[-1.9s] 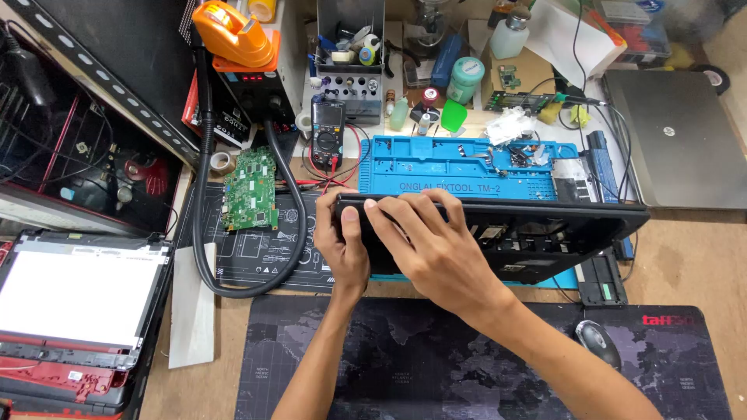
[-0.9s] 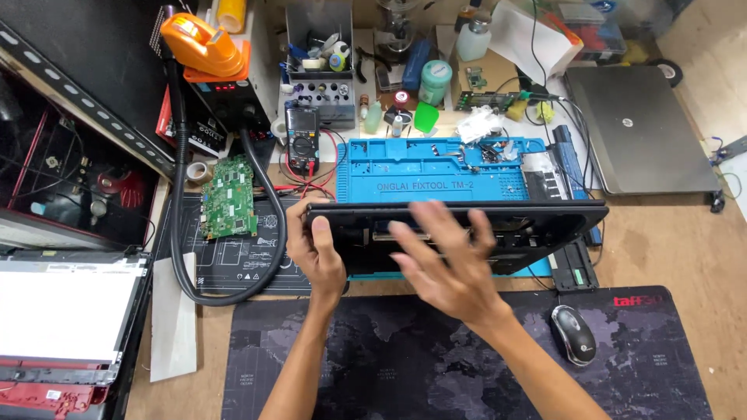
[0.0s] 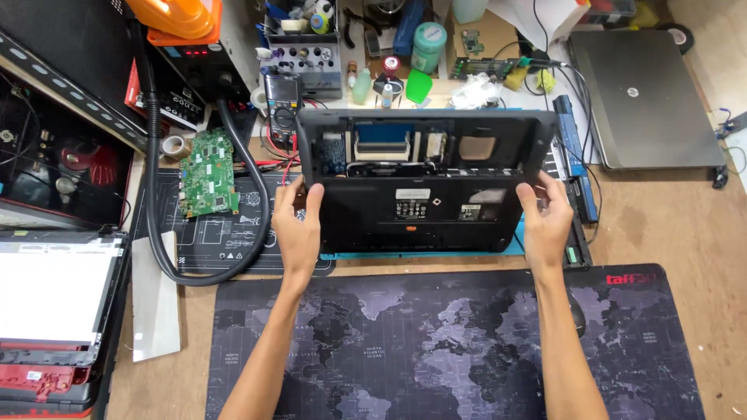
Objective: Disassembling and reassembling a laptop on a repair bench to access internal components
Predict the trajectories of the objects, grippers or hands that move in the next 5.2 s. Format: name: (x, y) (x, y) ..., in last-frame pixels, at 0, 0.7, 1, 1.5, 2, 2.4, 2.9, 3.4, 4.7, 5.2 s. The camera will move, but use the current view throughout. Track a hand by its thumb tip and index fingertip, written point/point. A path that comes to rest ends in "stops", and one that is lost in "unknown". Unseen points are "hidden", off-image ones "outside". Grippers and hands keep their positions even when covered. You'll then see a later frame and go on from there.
black laptop: (423, 187) (401, 243) stops
thin black screwdriver: hidden hidden hidden hidden hidden hidden (264, 70) (454, 142) (460, 194) (460, 195)
left hand: (317, 186)/(308, 178) (314, 224)/(304, 226) (315, 228)/(303, 227) (304, 196)/(301, 185) (297, 185)/(304, 177) (294, 183)/(303, 174) (299, 183)/(306, 177) (300, 186)/(307, 177) (403, 118)/(401, 114) (405, 121)/(405, 123)
right hand: (520, 185)/(532, 168) (485, 231)/(494, 224) (483, 231)/(494, 223) (469, 229)/(490, 198) (345, 170)/(333, 150) (279, 109)/(253, 74) (281, 99)/(253, 73) (451, 140)/(483, 105) (481, 174)/(509, 158) (483, 176)/(512, 160)

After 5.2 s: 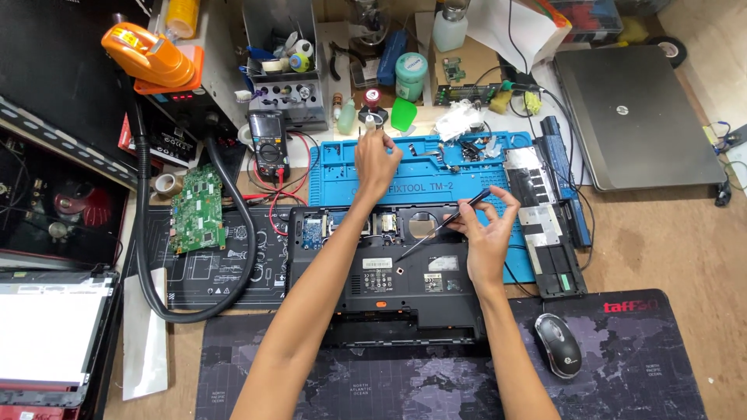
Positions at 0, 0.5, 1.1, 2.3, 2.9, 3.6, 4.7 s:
thin black screwdriver: (444, 225) (455, 217) (452, 221) (501, 213) (510, 221) (503, 220) (501, 222)
left hand: (390, 150)/(390, 151) (378, 243)/(377, 245) (393, 255)/(406, 236) (412, 274)/(401, 226) (410, 268)/(407, 232) (405, 265)/(406, 238) (393, 258)/(406, 240)
right hand: (465, 205)/(495, 189) (483, 205)/(513, 196) (481, 209)/(511, 196) (517, 209)/(548, 194) (510, 214)/(549, 202) (525, 210)/(540, 202) (519, 208)/(538, 202)

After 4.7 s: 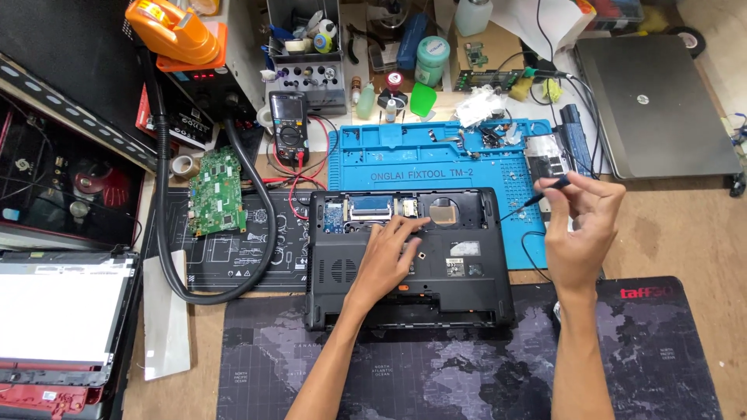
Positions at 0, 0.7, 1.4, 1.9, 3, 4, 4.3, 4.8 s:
thin black screwdriver: (532, 201) (534, 205) (514, 206) (449, 244) (447, 226) (438, 232) (439, 228) (468, 220)
left hand: (417, 239)/(429, 221) (407, 233)/(427, 219) (408, 235)/(430, 218) (411, 235)/(431, 221) (399, 131)/(403, 124) (391, 135)/(403, 124) (390, 138)/(400, 130) (404, 127)/(405, 133)
right hand: (551, 187)/(572, 181) (542, 193)/(577, 189) (528, 198)/(542, 190) (455, 246)/(467, 238) (439, 242)/(451, 226) (432, 249)/(449, 231) (434, 247)/(450, 228) (473, 221)/(495, 185)

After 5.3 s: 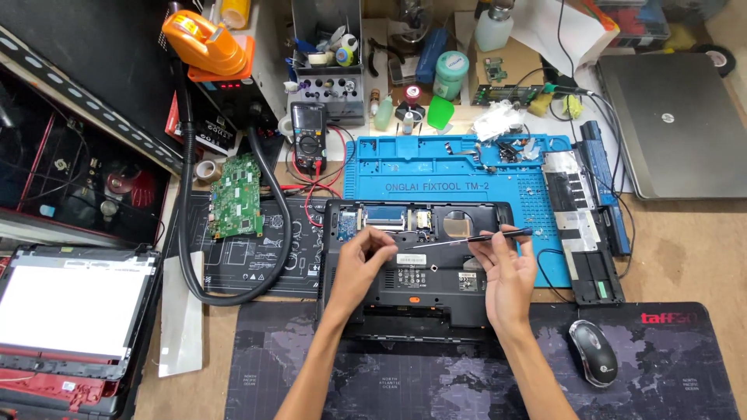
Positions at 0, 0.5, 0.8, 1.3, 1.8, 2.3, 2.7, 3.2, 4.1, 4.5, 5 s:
thin black screwdriver: (470, 239) (468, 244) (466, 244) (468, 240) (377, 203) (317, 210) (303, 197) (306, 195) (308, 195) (308, 203) (302, 206)
left hand: (397, 247)/(393, 245) (406, 259)/(410, 254) (405, 258)/(412, 257) (368, 245)/(363, 226) (307, 228)/(318, 217) stops
right hand: (500, 235)/(506, 228) (495, 239)/(503, 230) (492, 238)/(498, 230) (498, 234)/(537, 217) (386, 204)/(411, 181) (325, 212)/(323, 191) (309, 205)/(308, 188) (312, 203)/(308, 190) (313, 205)/(308, 191) (309, 213)/(322, 198) (309, 208)/(310, 201)

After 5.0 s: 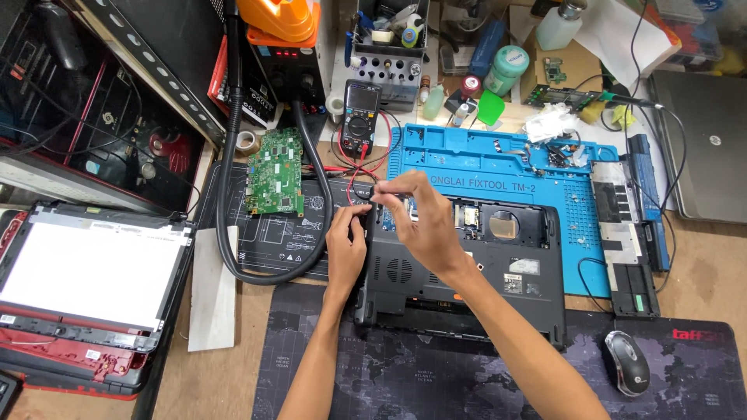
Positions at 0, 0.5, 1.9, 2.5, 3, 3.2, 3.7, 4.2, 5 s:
thin black screwdriver: (375, 194) (388, 180) hidden hidden hidden hidden hidden hidden hidden
long black laptop access cover with foil lining: (622, 238) (622, 238) (622, 238) (622, 238) (630, 233) (623, 233) (639, 225) (538, 253) (471, 252)
left hand: (354, 220)/(372, 209) (353, 219)/(372, 208) (358, 219)/(375, 208) (462, 249)/(467, 222) (474, 249)/(471, 215) (474, 248)/(469, 215) (474, 249)/(471, 215) (484, 271)/(486, 221) (436, 272)/(429, 214)
right hand: (380, 197)/(384, 189) (396, 173)/(397, 161) (414, 219)/(413, 194) (471, 251)/(474, 220) (581, 232)/(619, 219) (585, 240)/(611, 221) (650, 234)/(650, 224) (563, 243)/(553, 232) (465, 279)/(466, 234)

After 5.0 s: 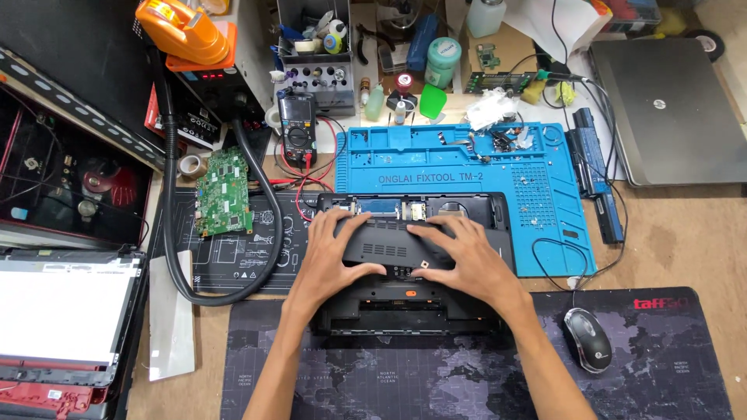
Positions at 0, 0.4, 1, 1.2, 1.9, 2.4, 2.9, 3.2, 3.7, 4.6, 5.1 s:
long black laptop access cover with foil lining: (418, 247) (414, 218) stops
left hand: (385, 272)/(371, 215) (374, 239)/(359, 199) (374, 234)/(361, 197) (372, 234)/(360, 198) (372, 234)/(362, 197) (370, 231)/(359, 199) (370, 236)/(357, 200) (368, 237)/(354, 201) (368, 232)/(347, 200) (371, 237)/(347, 203) (345, 224)/(347, 204)
right hand: (414, 275)/(410, 231) (415, 244)/(415, 207) (415, 239)/(414, 206) (415, 241)/(414, 206) (415, 238)/(414, 205) (410, 237)/(410, 205) (409, 239)/(407, 205) stops

